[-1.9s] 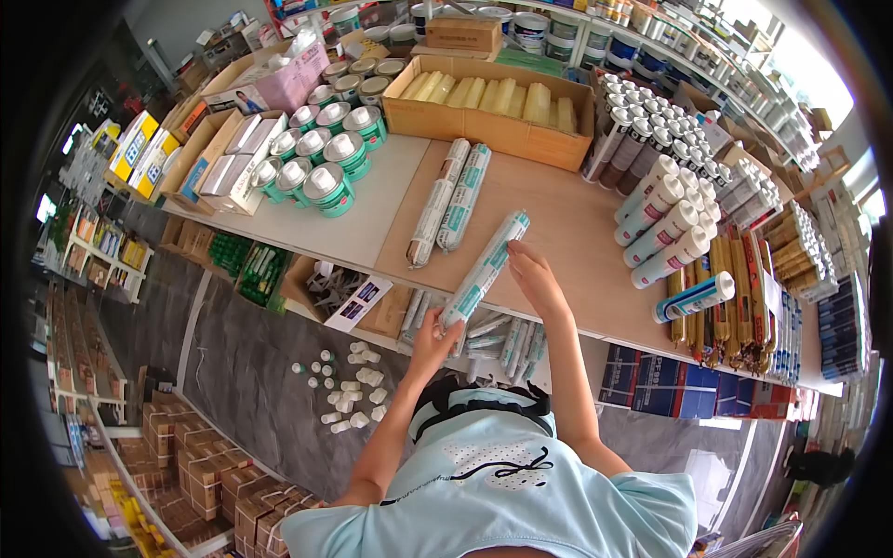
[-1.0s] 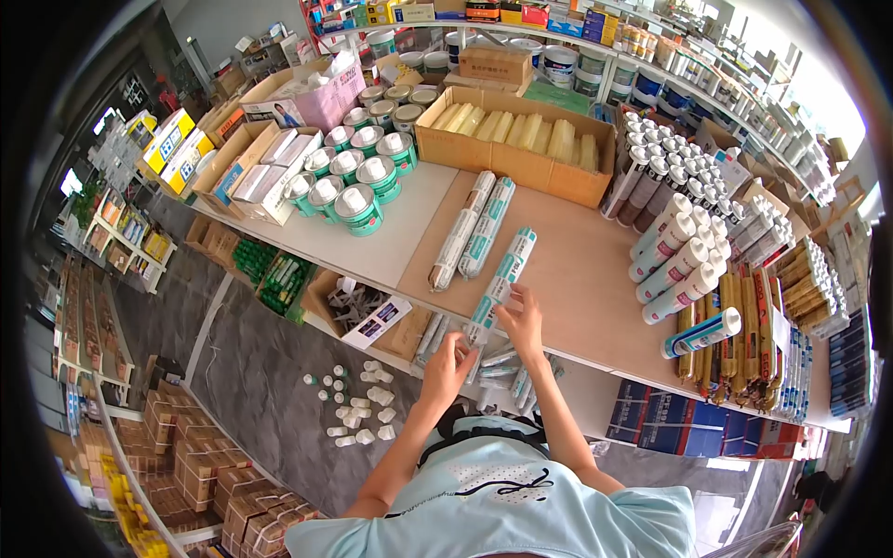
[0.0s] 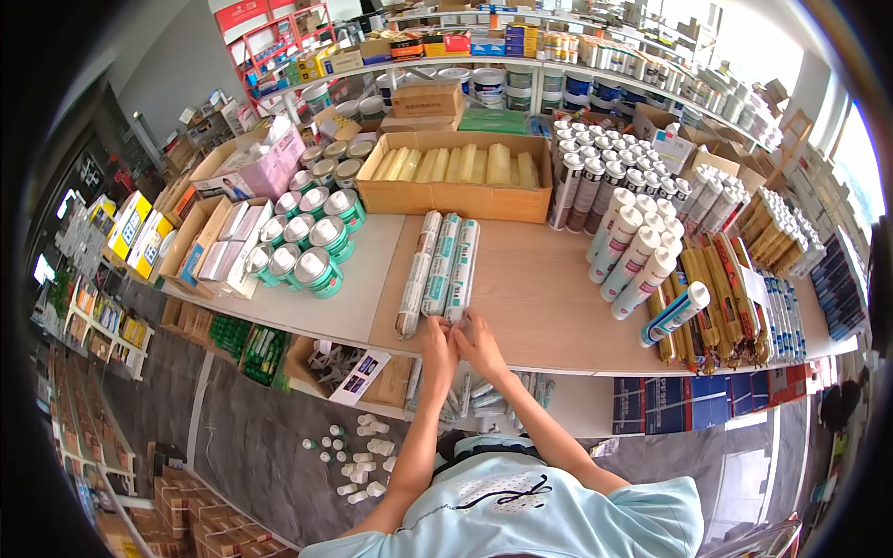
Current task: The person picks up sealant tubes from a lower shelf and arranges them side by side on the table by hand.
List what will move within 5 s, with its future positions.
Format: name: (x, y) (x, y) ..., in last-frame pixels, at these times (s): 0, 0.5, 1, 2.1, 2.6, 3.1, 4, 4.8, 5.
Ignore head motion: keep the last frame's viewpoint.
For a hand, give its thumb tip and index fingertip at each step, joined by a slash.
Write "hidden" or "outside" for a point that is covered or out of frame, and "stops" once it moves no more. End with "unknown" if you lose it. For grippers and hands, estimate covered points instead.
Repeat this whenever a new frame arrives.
left hand: (457, 325)/(448, 327) (459, 318)/(447, 318) (468, 343)/(459, 323) (496, 437)/(491, 416) (485, 484)/(481, 466) (491, 471)/(490, 456) (464, 458)/(463, 451) (466, 418)/(457, 413) (467, 415)/(458, 415)
right hand: (455, 331)/(468, 310) (458, 328)/(466, 309) (473, 341)/(485, 315) (503, 443)/(523, 417) (521, 472)/(536, 448) (500, 482)/(509, 464) (491, 469)/(496, 460) (488, 430)/(486, 429) (491, 436)/(489, 435)

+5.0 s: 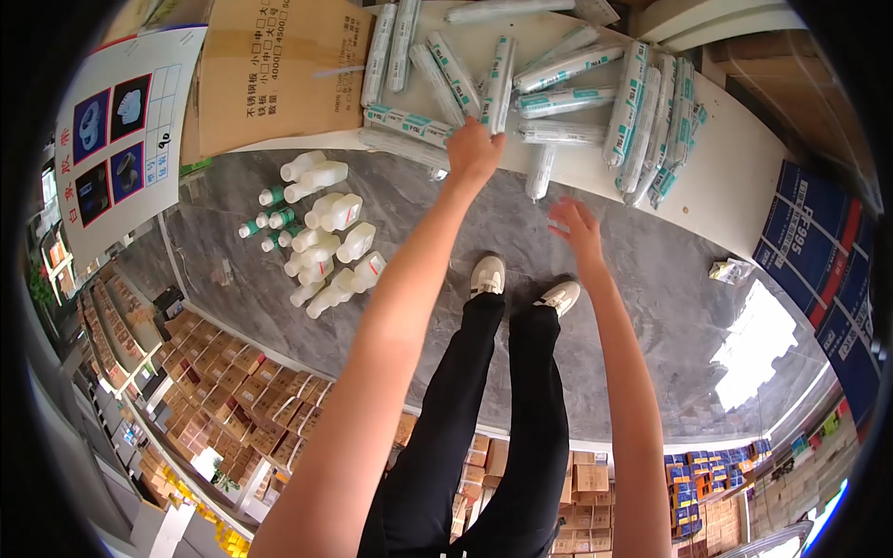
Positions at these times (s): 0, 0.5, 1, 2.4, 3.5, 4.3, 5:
white and teal sealant tube: (497, 86) (521, 257) (596, 394) hidden hidden hidden hidden
left hand: (503, 135)/(478, 132) (482, 290)/(480, 298) (521, 416)/(521, 394) unknown
right hand: (564, 205)/(558, 197) (525, 204)/(490, 218) (535, 306)/(541, 291) unknown

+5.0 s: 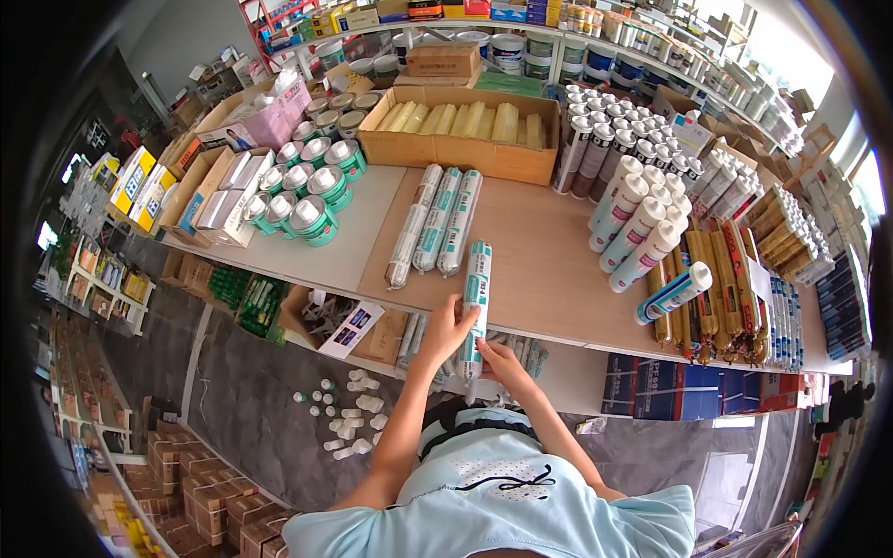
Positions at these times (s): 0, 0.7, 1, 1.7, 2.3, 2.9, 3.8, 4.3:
white and teal sealant tube: (476, 310) (471, 274) (476, 253) (481, 226) stops
left hand: (478, 309)/(469, 305) (463, 341)/(452, 314) (466, 316)/(458, 294) (474, 279)/(468, 262) (470, 283)/(468, 267) (448, 318)/(450, 308) (478, 380)/(482, 368) (498, 454)/(502, 442)
right hand: (481, 340)/(467, 349) (476, 313)/(465, 321) (486, 307)/(482, 298) (475, 299)/(481, 273) (472, 309)/(478, 278) (476, 314)/(486, 285) (501, 390)/(510, 370) (526, 441)/(533, 426)

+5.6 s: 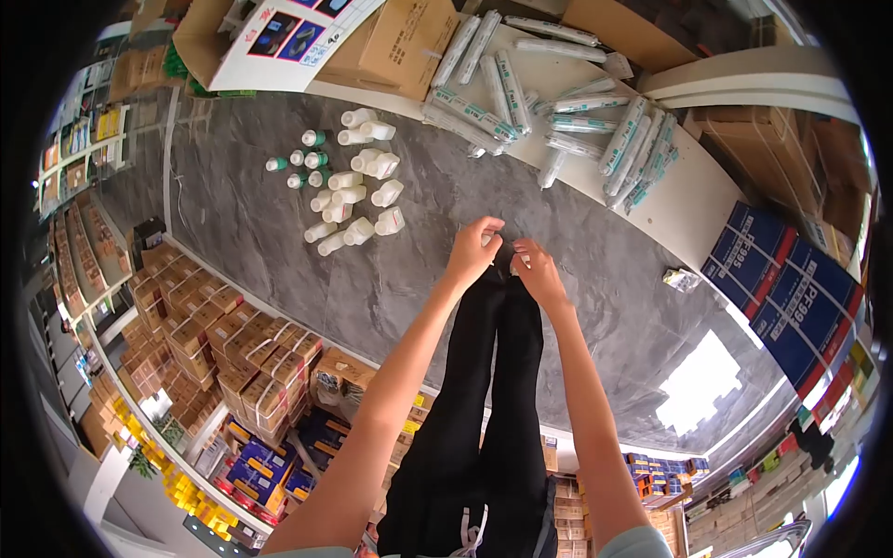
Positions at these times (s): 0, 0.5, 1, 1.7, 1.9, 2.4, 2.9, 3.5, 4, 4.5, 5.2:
white and teal sealant tube: (472, 114) (472, 114) (468, 112) (461, 113) (456, 120) (454, 160) (446, 254) outside hidden hidden hidden
left hand: (499, 236)/(502, 223) (497, 187)/(497, 184) (504, 133)/(497, 142) (503, 130)/(499, 142) (489, 136)/(491, 144) (473, 179)/(468, 184) (445, 327)/(437, 305) (400, 531)/(362, 454) unknown
right hand: (518, 256)/(519, 245) (525, 200)/(526, 193) (521, 161)/(523, 151) (523, 174)/(528, 158) (519, 175)/(529, 165) (509, 154)/(514, 168) (515, 183)/(513, 193) (670, 331)/(656, 334) unknown

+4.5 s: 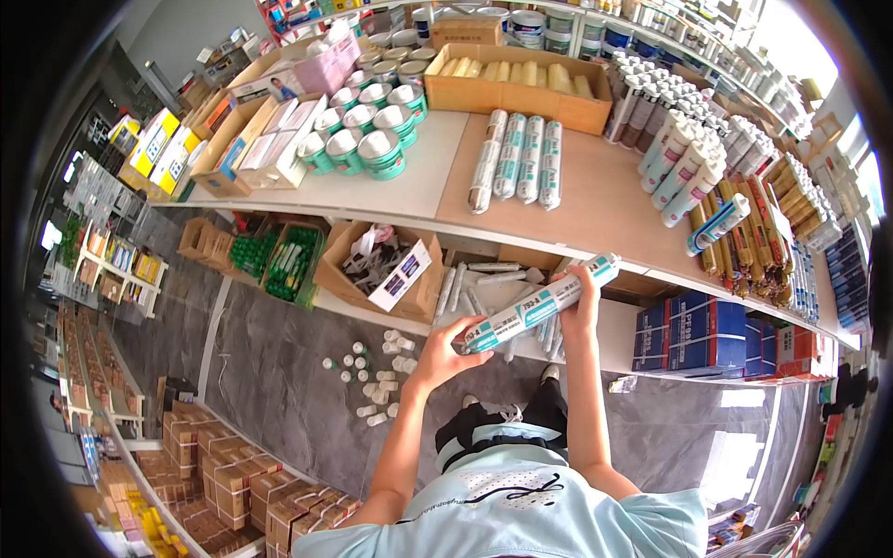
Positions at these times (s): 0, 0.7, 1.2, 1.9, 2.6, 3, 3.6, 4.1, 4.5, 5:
white and teal sealant tube: (539, 306) (579, 236) (579, 206) (580, 202) (579, 208) (575, 210) (576, 200) (571, 180) (571, 177) (571, 169)
left hand: (491, 355)/(486, 319) (592, 286)/(575, 281) (593, 271)/(566, 243) (566, 288)/(552, 261) (582, 272)/(581, 280) (581, 276)/(582, 282) (576, 258)/(584, 266) (565, 247)/(565, 231) (563, 228)/(578, 202) (564, 222)/(579, 195)
right hand: (576, 266)/(573, 267) (589, 232)/(585, 220) (618, 227)/(621, 208) (579, 218)/(568, 198) (599, 164)/(600, 144) (566, 188)/(586, 173) (580, 226)/(590, 208) (569, 232)/(581, 209) (574, 229)/(582, 210) (576, 216)/(584, 198)

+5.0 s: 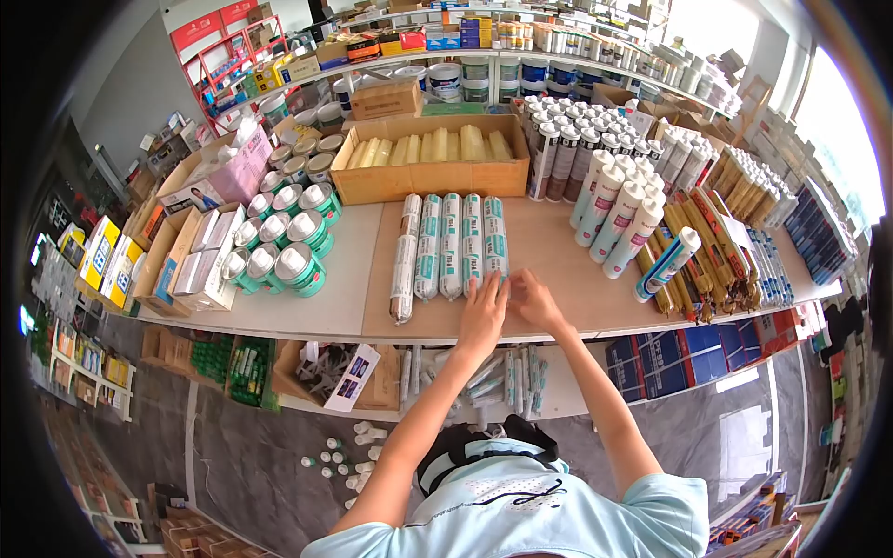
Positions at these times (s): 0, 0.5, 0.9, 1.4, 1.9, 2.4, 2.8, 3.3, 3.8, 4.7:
left hand: (496, 312)/(506, 280) (497, 298)/(503, 270) (484, 306)/(496, 273) (453, 295)/(455, 280) (452, 295)/(455, 288) (469, 348)/(471, 336) (494, 418)/(501, 399) (492, 488)/(495, 466) (475, 474)/(472, 451) (473, 461)/(471, 448)
right hand: (508, 300)/(514, 279) (509, 296)/(512, 272) (506, 299)/(508, 272) (509, 301)/(504, 279) (487, 304)/(480, 288) (496, 342)/(493, 323) (518, 405)/(524, 374) (506, 472)/(514, 448) (492, 478)/(496, 463) (484, 460)/(488, 453)

